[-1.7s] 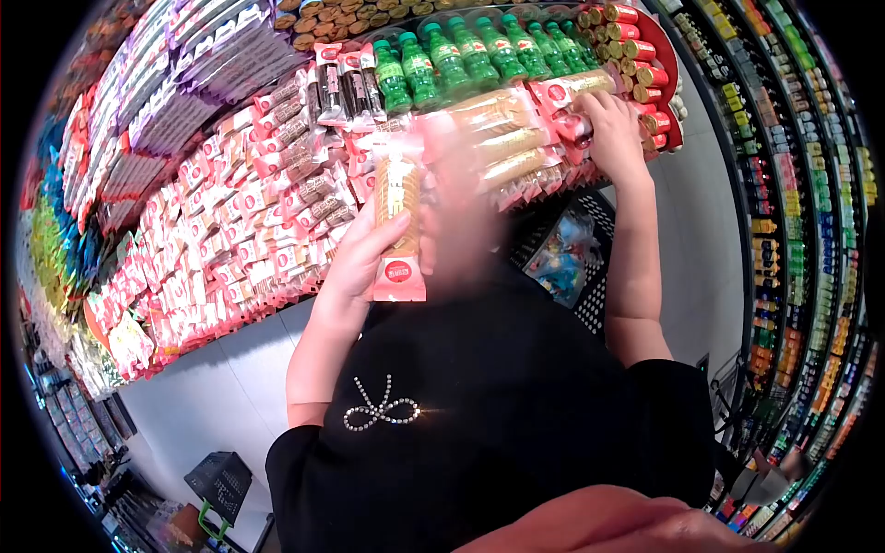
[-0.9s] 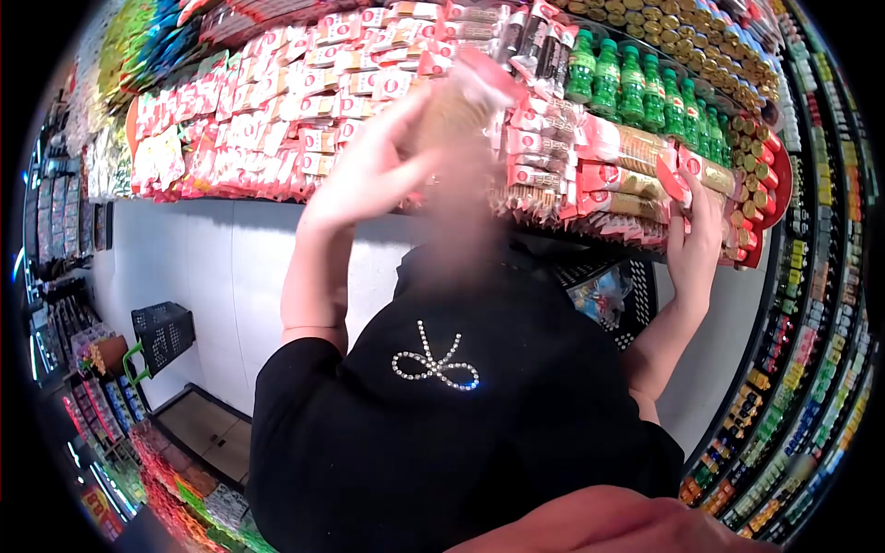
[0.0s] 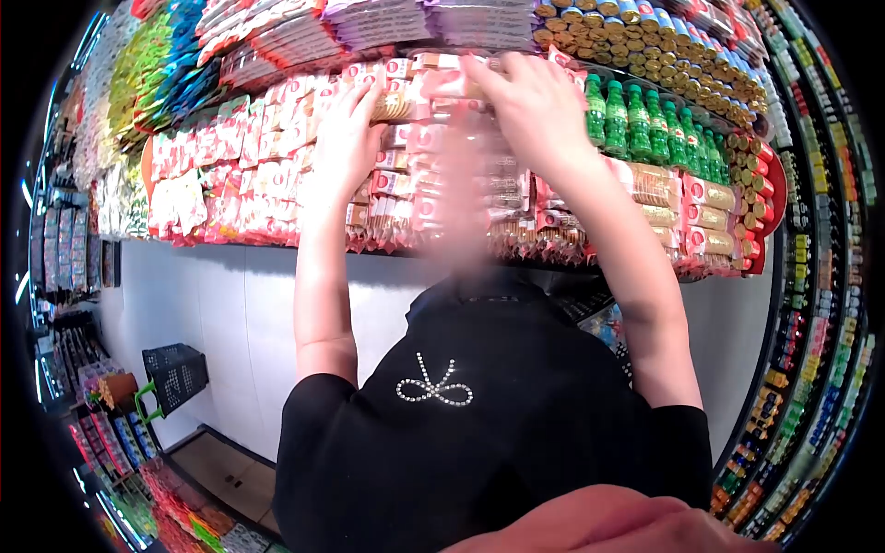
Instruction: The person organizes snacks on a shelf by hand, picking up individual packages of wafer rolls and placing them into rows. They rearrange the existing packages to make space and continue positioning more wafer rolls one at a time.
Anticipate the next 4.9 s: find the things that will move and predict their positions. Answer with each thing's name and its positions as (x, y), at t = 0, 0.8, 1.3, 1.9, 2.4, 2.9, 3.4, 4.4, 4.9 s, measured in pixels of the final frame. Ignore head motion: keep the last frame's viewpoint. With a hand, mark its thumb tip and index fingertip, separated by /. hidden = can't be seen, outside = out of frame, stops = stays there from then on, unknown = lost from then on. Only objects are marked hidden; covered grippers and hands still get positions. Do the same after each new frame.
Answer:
pink wafer roll pack: (711, 195) (705, 194) (702, 193) (715, 193) (592, 247) (425, 103) (449, 156) (451, 131) (451, 130)
pink wafer roll pack: (711, 242) (711, 242) (711, 242) (711, 242) (711, 242) (711, 242) (703, 240) (707, 240) (730, 237)
left hand: (378, 124)/(380, 83) (428, 140)/(420, 95) (485, 172)/(493, 139) (515, 186)/(526, 156) (580, 261)/(603, 223) (384, 128)/(382, 114) (411, 147)/(408, 142) (428, 151)/(391, 109) (436, 156)/(428, 121)
right hand: (504, 95)/(473, 62) (695, 192)/(702, 156) (723, 196)/(716, 180) (727, 208)/(736, 193) (618, 259)/(624, 235) (713, 247)/(713, 231) (713, 254)/(710, 223) (704, 250)/(709, 229) (724, 250)/(731, 225)

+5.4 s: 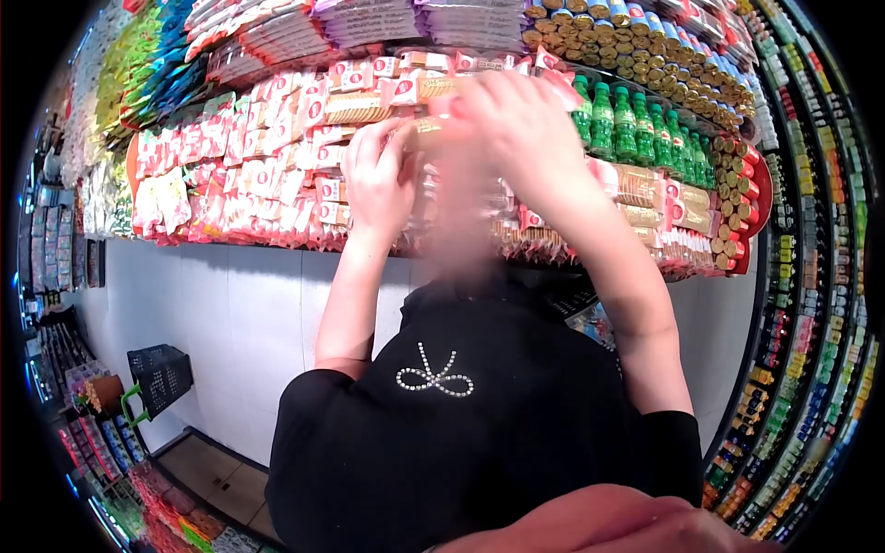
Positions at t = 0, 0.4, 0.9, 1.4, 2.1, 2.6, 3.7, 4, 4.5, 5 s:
pink wafer roll pack: (477, 105) (437, 100) (446, 109) stops
pink wafer roll pack: (690, 195) (690, 195) (683, 198) (679, 195) (539, 224) (482, 236) (523, 242) (518, 249) (492, 232) (454, 229)
pink wafer roll pack: hidden hidden hidden hidden (721, 203) (687, 198) (602, 249) (586, 237) (553, 209) (497, 205)
pink wafer roll pack: hidden hidden hidden hidden hidden hidden (721, 227) (721, 227) (682, 216) (687, 213)
left hand: (414, 159)/(412, 128) (412, 155)/(387, 105) (416, 154)/(414, 123) (448, 163)/(454, 140) (531, 189)/(558, 199) (500, 210)/(520, 203) (528, 201)/(550, 207) (539, 222)/(560, 214) (497, 195)/(531, 185) (458, 205)/(476, 175)
right hand: (477, 126)/(466, 89) (440, 126)/(439, 104) (696, 203)/(704, 186) (687, 219)/(690, 199) (567, 266)/(562, 244) (694, 213)/(701, 191) (604, 272)/(601, 238) (654, 244)/(658, 211) (686, 223)/(690, 206) (686, 211)/(697, 207)

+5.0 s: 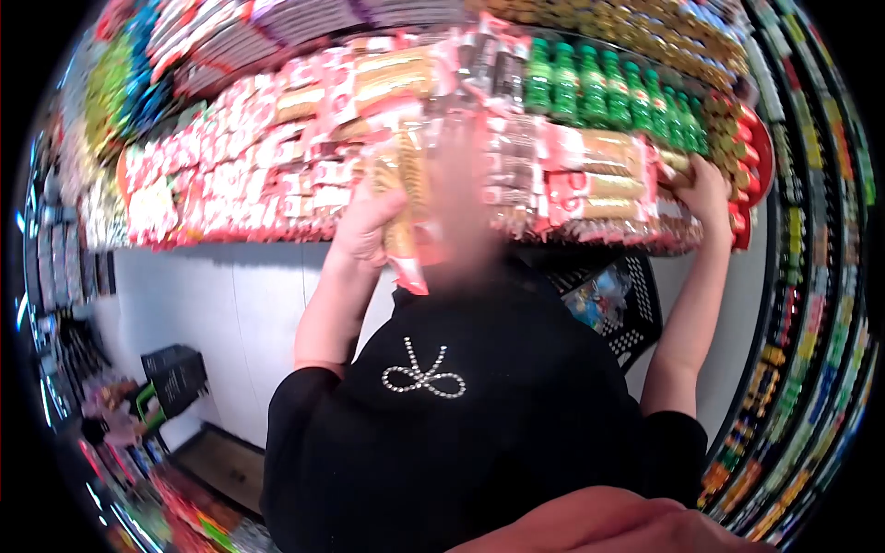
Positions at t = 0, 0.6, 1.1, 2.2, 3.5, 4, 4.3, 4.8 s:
pink wafer roll pack: (393, 214) (338, 212) (303, 101) hidden (304, 102) stops
pink wafer roll pack: (416, 187) (338, 184) (289, 80) stops
pink wafer roll pack: (678, 182) (650, 113) (382, 63) (409, 58) stops
pink wafer roll pack: hidden hidden hidden (669, 163) (623, 202) (474, 207) (463, 192) (464, 198)
left hand: (384, 190)/(418, 155) (343, 204)/(353, 150) (296, 106)/(292, 56) (308, 74)/(300, 41) (496, 217)/(490, 132) (465, 234)/(480, 197) (459, 219)/(469, 183) (462, 224)/(468, 190)
right hand: (677, 180)/(689, 175) (662, 128)/(667, 92) (402, 95)/(393, 34) (684, 172)/(680, 154) (658, 225)/(654, 179) (563, 217)/(560, 183) (625, 193)/(642, 160) (582, 172)/(595, 141)

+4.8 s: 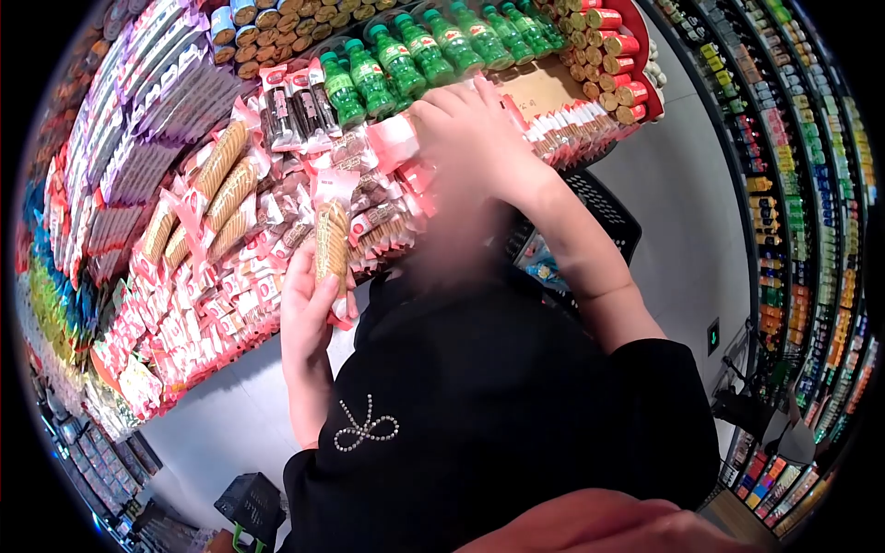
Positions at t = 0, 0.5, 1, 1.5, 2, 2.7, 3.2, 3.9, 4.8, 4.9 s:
pink wafer roll pack: (436, 122) (537, 79) (525, 80) (526, 77) (526, 77) (526, 77) (526, 77) hidden hidden hidden
pink wafer roll pack: hidden (467, 135) (467, 135) (459, 135) (546, 70) (543, 102) (531, 101) stops
pink wafer roll pack: hidden (434, 111) (434, 111) (434, 111) (434, 111) (434, 111) (423, 116) (532, 82) (523, 77) (523, 77)
pink wafer roll pack: (474, 162) (474, 162) (474, 162) (474, 162) (474, 162) (474, 162) (474, 162) (474, 162) (457, 174) (453, 172)
right hand: (428, 149)/(418, 113) (540, 92)/(527, 61) (538, 88)/(529, 68) (455, 150)/(429, 126) (554, 87)/(548, 47) (543, 103)/(524, 84) (430, 131)/(407, 101) (548, 87)/(531, 60) (466, 191)/(440, 155) (468, 196)/(441, 157)

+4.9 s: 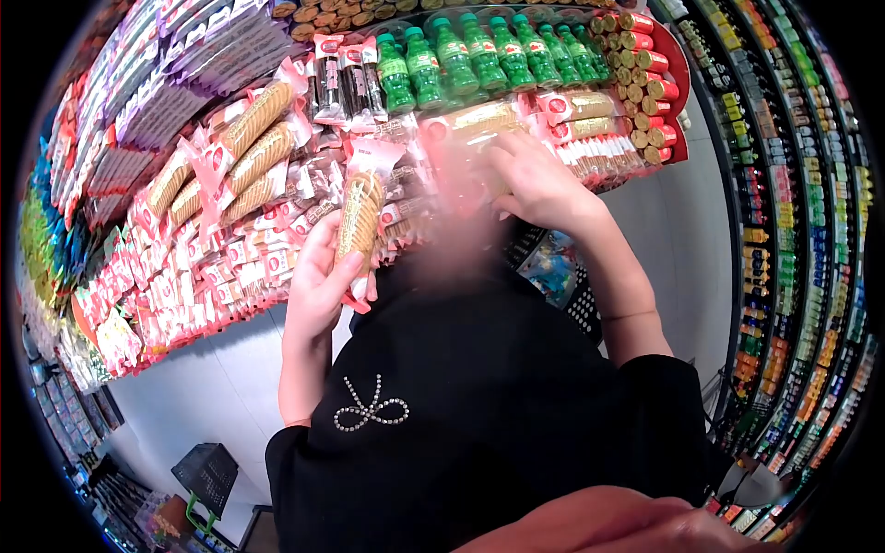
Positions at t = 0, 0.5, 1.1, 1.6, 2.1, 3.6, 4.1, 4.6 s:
pink wafer roll pack: (491, 180) (539, 176) (589, 133) (581, 130) (593, 130) (593, 130) hidden hidden
pink wafer roll pack: (476, 120) (476, 120) (476, 120) (476, 120) (482, 124) (585, 94) stops
pink wafer roll pack: hidden hidden (489, 145) (489, 145) hidden (479, 137) (593, 120) (596, 127)
right hand: (499, 205)/(482, 163) (542, 182)/(528, 150) (597, 137)/(586, 116) (580, 132)/(570, 101) (478, 159)/(465, 134) (466, 143)/(462, 124) (606, 132)/(598, 99) (595, 146)/(600, 104)

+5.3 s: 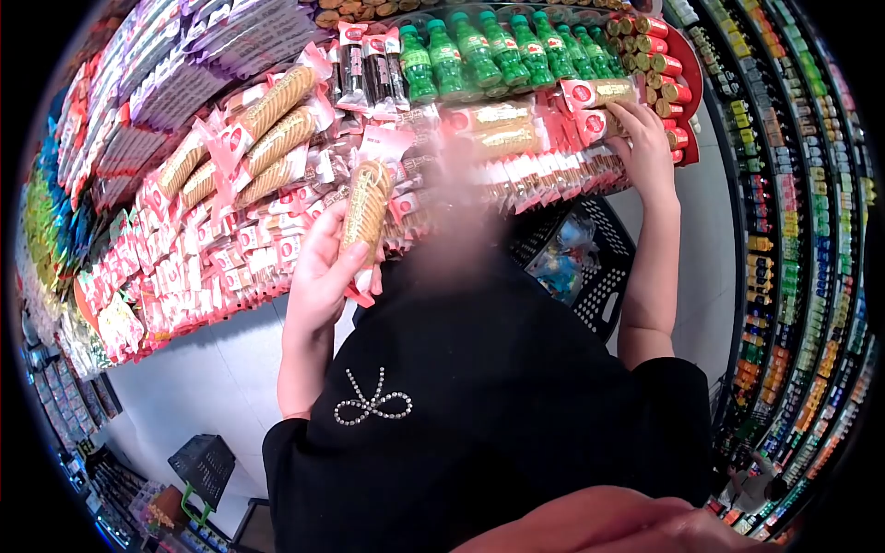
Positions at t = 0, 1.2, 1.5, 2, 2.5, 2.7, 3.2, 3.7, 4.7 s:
pink wafer roll pack: (275, 102) (275, 102) (275, 102) (275, 102) (278, 97) (273, 89) (489, 212) (505, 140) (509, 141)
pink wafer roll pack: (365, 214) (398, 265) (532, 128) (506, 119) (497, 121) stops
left hand: (362, 244)/(365, 199) (417, 284)/(410, 220) (369, 269)/(369, 223) (318, 236)/(300, 216) (264, 129)/(252, 91) (258, 119)/(246, 85) (450, 241)/(479, 191) (371, 226)/(369, 192) (251, 171)/(245, 139)
right hand: (616, 139)/(613, 103) (444, 278)/(426, 263) (554, 150)/(547, 108) (520, 129)/(518, 96) (509, 153)/(513, 125) (522, 167)/(529, 135) (501, 233)/(491, 174) (517, 157)/(512, 119) (518, 159)/(521, 131)

